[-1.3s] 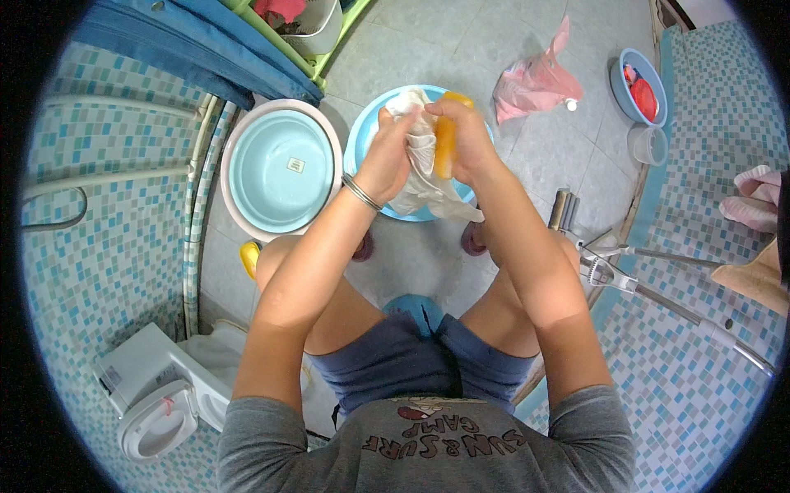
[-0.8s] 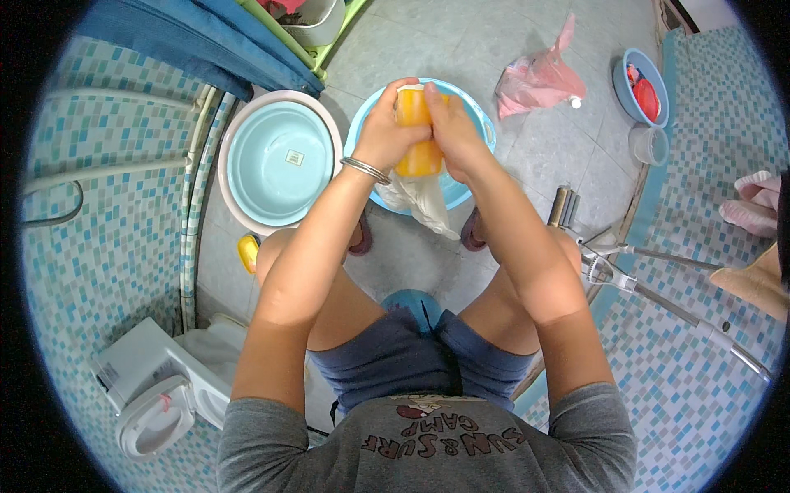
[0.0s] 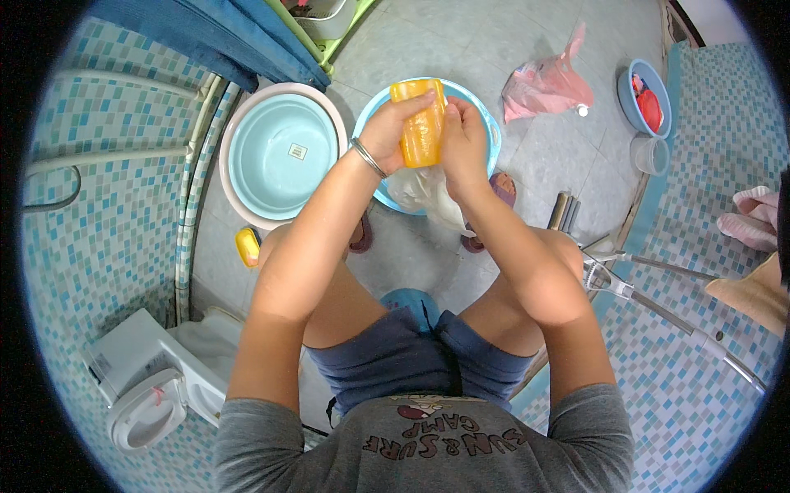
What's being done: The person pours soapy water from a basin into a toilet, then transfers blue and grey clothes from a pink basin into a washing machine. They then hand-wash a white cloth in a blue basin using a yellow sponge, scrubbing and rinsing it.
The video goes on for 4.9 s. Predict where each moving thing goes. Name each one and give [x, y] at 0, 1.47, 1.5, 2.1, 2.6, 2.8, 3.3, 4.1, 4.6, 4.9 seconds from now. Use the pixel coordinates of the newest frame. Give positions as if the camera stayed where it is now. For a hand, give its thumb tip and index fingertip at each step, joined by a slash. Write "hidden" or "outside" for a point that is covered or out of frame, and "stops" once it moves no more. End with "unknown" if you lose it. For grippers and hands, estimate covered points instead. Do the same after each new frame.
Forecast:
white cloth: [426, 194] [371, 133] [371, 133] [378, 135] [371, 139] [370, 140] [368, 142] [439, 142] [447, 133] [413, 157]
orange-yellow soap bar: [420, 123] [267, 225] [267, 221] [281, 259] [322, 238] [323, 244] [305, 234] hidden hidden hidden
yellow soap dish: [248, 246] [248, 246] [248, 246] [248, 244] [279, 235] [283, 224] stops
left hand: [431, 94]/[444, 93] [256, 217]/[259, 212] [255, 214]/[258, 208] [279, 249]/[281, 252] [321, 231]/[317, 226] [317, 233]/[320, 228] [295, 232]/[295, 234] [427, 126]/[422, 108] [431, 95]/[432, 92] [434, 71]/[418, 75]
right hand: [453, 106]/[446, 103] [428, 112]/[429, 109] [428, 112]/[428, 109] [435, 115]/[435, 108] [420, 120]/[421, 115] [420, 120]/[419, 114] [417, 122]/[417, 121] [497, 114]/[495, 108] [500, 76]/[499, 91] [448, 86]/[434, 105]

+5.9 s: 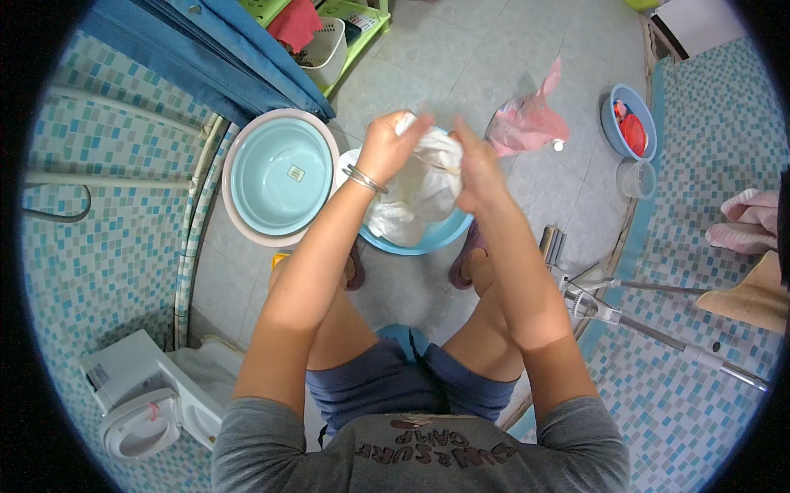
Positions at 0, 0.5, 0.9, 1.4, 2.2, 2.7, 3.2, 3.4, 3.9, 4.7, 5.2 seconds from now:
white cloth: [417, 185] [403, 180] [402, 159] [395, 190] [416, 191] [434, 176] [385, 186] [402, 185] [378, 193] [436, 186] [388, 196]
left hand: [427, 125]/[419, 134] [398, 136]/[400, 138] [371, 102]/[378, 93] [475, 176]/[456, 173] [432, 117]/[423, 131] [438, 142]/[432, 142] [453, 139]/[441, 135] [489, 169]/[478, 166] [439, 128]/[430, 136] [444, 167]/[443, 160] [465, 149]/[451, 136]
right hand: [460, 117]/[442, 140] [439, 189]/[447, 167] [462, 128]/[447, 133] [464, 115]/[446, 134] [437, 129]/[430, 147] [497, 118]/[472, 123] [457, 136]/[437, 151] [471, 130]/[458, 143] [437, 142]/[424, 151] [514, 114]/[516, 142] [465, 132]/[446, 148]

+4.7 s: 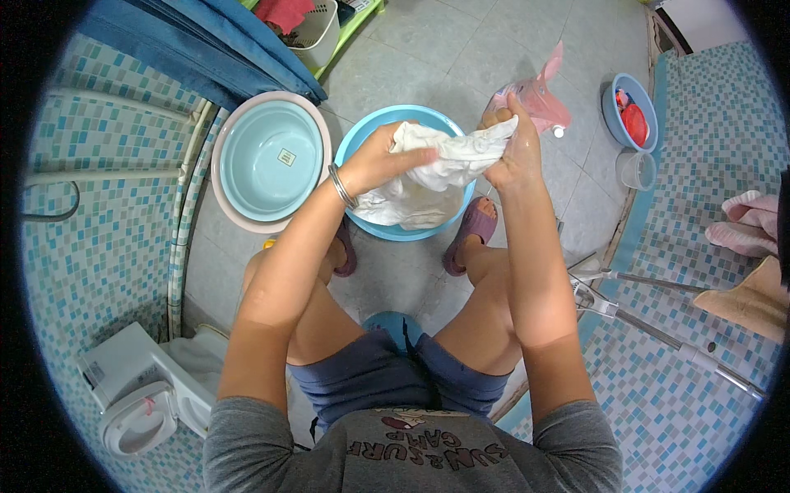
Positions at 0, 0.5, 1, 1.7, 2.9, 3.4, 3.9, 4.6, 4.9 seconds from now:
white cloth: [426, 173] [375, 183] [379, 177] [423, 173] [365, 185] [411, 163] [382, 173] [406, 202] [409, 210]
left hand: [435, 153]/[434, 145] [458, 133]/[443, 119] [459, 140]/[449, 138] [432, 149]/[415, 142] [445, 120]/[432, 128] [389, 81]/[393, 110] [455, 138]/[439, 148] [439, 121]/[430, 134] [440, 128]/[432, 139]
right hand: [512, 96]/[514, 126] [458, 115]/[438, 132] [450, 110]/[435, 118] [510, 98]/[493, 117] [446, 110]/[431, 134] [452, 110]/[444, 131] [443, 115]/[428, 125] [429, 131]/[418, 138] [438, 127]/[423, 148]

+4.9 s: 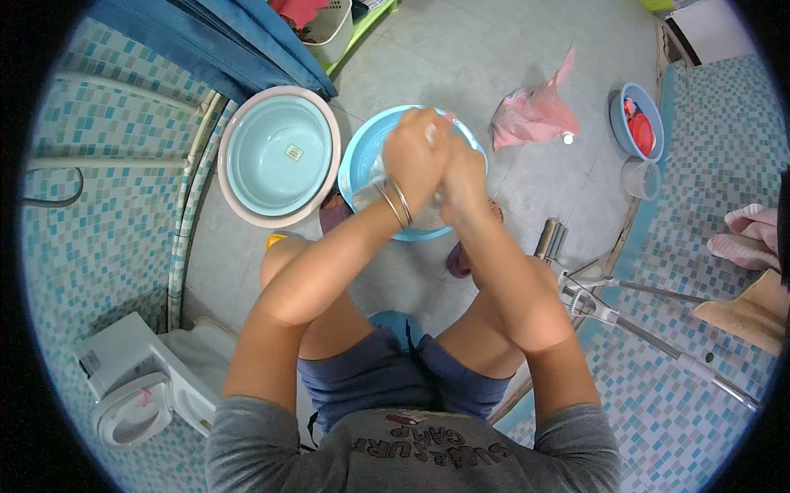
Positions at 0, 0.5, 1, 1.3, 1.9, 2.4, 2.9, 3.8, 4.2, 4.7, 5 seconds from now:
white cloth: [420, 210] [421, 205] [382, 181] [378, 181] [424, 200] [428, 178] [420, 155] [419, 207] [390, 174] [426, 175] [444, 160]
left hand: [455, 130]/[447, 140] [455, 125]/[448, 131] [462, 136]/[452, 146] [457, 132]/[447, 143] [444, 113]/[431, 133] [438, 144]/[420, 141] [406, 101]/[389, 104] [454, 134]/[445, 139] [470, 150]/[458, 155] [435, 110]/[432, 108] [428, 161]/[428, 145]
right hand: [451, 129]/[436, 148] [454, 132]/[434, 144] [454, 128]/[443, 150] [455, 132]/[442, 152] [450, 124]/[440, 148] [489, 107]/[470, 137] [465, 119]/[453, 122] [454, 121]/[436, 139] [466, 124]/[447, 146] [444, 153]/[446, 140] [501, 124]/[489, 114]

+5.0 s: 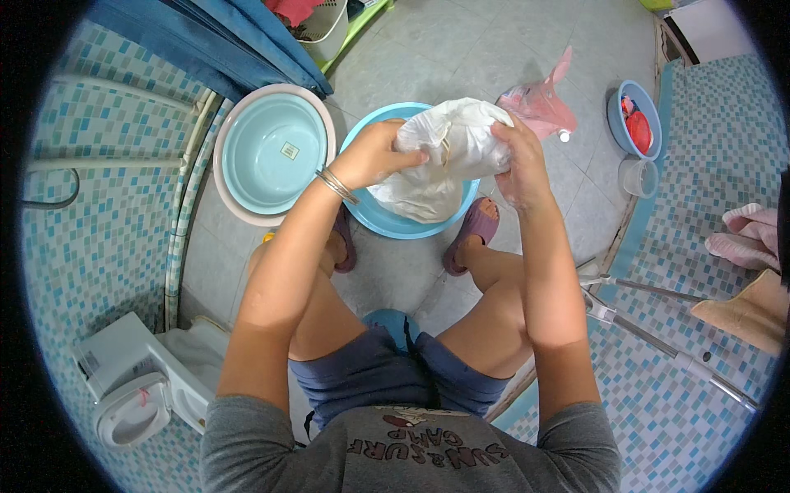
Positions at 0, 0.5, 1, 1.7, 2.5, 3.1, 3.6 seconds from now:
white cloth: [438, 158] [435, 155] [382, 174] [389, 171] [392, 169] [381, 173] [374, 178]
left hand: [422, 159]/[423, 143] [401, 118]/[417, 103] [473, 137]/[457, 143] [489, 164]/[465, 171] [478, 143]/[460, 156] [465, 132]/[447, 151] [447, 117]/[435, 137]
right hand: [496, 122]/[483, 111] [489, 126]/[475, 119] [474, 119]/[454, 140] [465, 118]/[454, 132] [468, 123]/[458, 136] [459, 118]/[450, 131] [444, 128]/[433, 143]

